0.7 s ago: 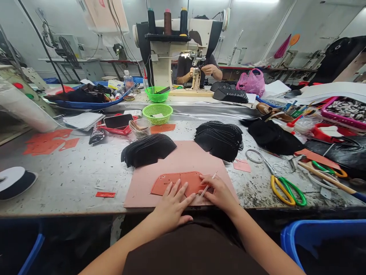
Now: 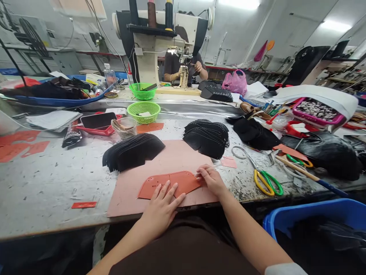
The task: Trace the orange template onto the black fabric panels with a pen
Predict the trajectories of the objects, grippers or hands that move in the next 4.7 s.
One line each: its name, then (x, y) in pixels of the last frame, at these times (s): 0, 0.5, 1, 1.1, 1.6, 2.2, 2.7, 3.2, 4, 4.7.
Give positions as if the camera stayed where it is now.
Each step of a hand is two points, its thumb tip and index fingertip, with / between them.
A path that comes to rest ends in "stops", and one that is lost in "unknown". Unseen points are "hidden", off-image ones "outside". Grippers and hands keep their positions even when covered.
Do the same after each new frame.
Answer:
orange template: (170, 183) (169, 184) (156, 186) (151, 189) (152, 193) (167, 187) (176, 168) (206, 154) (203, 160) (169, 183)
white pen: (207, 170) (198, 167) hidden hidden hidden (183, 181) (201, 172) (229, 168) (227, 179) (197, 181)
black fabric panel: hidden hidden hidden hidden hidden hidden (169, 180) (206, 137) stops
black fabric panel: hidden hidden hidden hidden hidden hidden (135, 148) (135, 150) (157, 162) (180, 195)
left hand: (178, 209)/(184, 195) (176, 212)/(184, 195) (178, 214)/(185, 196) (178, 213)/(185, 195) (179, 211)/(185, 195) (177, 219)/(183, 196) (133, 164)/(137, 156) (135, 165)/(141, 164) (148, 171)/(152, 170) (155, 197)/(159, 186)
right hand: (199, 168)/(197, 173) (189, 167)/(189, 173) (165, 172)/(164, 176) (154, 177)/(153, 181) (150, 178)/(150, 183) (173, 176)/(172, 177) (191, 166)/(195, 164) (218, 158)/(221, 160) (217, 166)/(218, 168) (186, 182)/(186, 175)

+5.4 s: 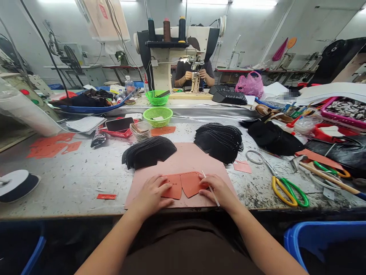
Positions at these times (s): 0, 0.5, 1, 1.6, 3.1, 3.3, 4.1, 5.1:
orange template: (181, 185) (180, 182) (180, 181) (180, 183) hidden (183, 193) (215, 142) (205, 145)
white pen: (210, 188) (215, 189) (207, 164) (194, 160) hidden hidden (233, 145) (218, 144)
black fabric panel: hidden hidden hidden hidden hidden hidden (210, 151) (218, 140)
left hand: (172, 199)/(173, 186) (188, 215)/(192, 194) (186, 213)/(192, 193) (187, 209)/(192, 195) unknown
right hand: (201, 191)/(200, 186) (203, 182)/(201, 179) (198, 165)/(199, 172) (185, 164)/(186, 170) unknown

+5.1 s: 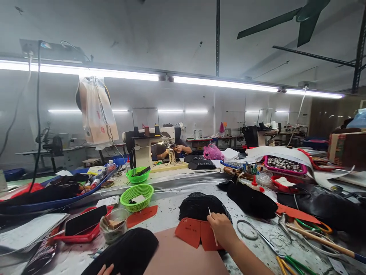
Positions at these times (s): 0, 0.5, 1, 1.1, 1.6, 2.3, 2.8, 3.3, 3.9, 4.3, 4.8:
orange template: (200, 232) (201, 236) (204, 237) (190, 256) outside outside outside outside outside outside outside
white pen: (213, 227) (226, 254) (252, 271) (240, 273) outside outside outside outside (213, 269) (213, 269) hidden
right hand: (214, 224)/(208, 223) (224, 245)/(220, 242) (227, 251)/(231, 254) (222, 272)/(226, 272) outside outside outside (214, 274)/outside outside outside outside

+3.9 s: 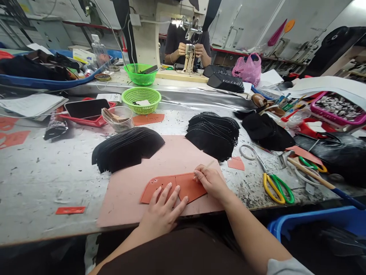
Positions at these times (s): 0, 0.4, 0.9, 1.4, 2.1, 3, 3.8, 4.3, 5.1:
orange template: (175, 186) (175, 187) (151, 193) (187, 188) (166, 191) (169, 186) (177, 189) (178, 189) (176, 185)
white pen: (206, 167) (206, 167) hidden hidden (194, 184) (194, 186) (209, 197) (209, 195) (209, 170)
black fabric panel: hidden hidden hidden hidden (121, 149) (165, 202) hidden hidden hidden
left hand: (179, 218)/(187, 198) (179, 219)/(188, 200) (179, 215)/(188, 201) (179, 213)/(188, 200) (123, 174)/(136, 161) (151, 202)/(160, 191) (160, 203)/(164, 193) (171, 208)/(170, 193) (177, 222)/(186, 197)
right hand: (196, 170)/(195, 176) (196, 169)/(196, 175) (154, 181)/(154, 187) (149, 185)/(149, 191) (192, 185)/(191, 182) (194, 181)/(191, 183) (200, 197)/(199, 191) (200, 197)/(199, 191) (199, 172)/(198, 177)

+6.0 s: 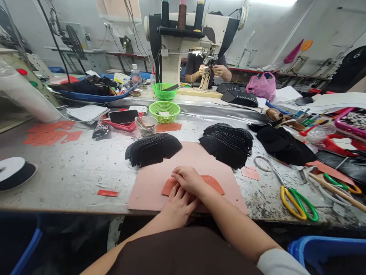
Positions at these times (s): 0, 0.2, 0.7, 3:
orange template: (173, 185) (171, 183) (168, 185) (215, 164)
left hand: (194, 208)/(202, 194) (195, 208)/(203, 194) (194, 207)/(203, 195) (192, 223)/(198, 200)

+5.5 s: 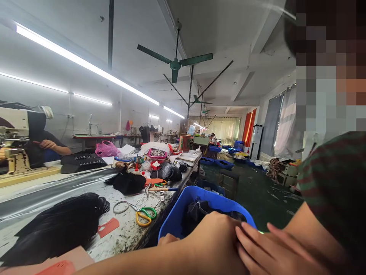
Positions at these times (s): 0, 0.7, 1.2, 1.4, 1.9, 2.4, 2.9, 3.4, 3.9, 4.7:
orange template: (58, 269) (58, 269) (58, 269) (58, 269) (58, 269) outside outside outside outside outside

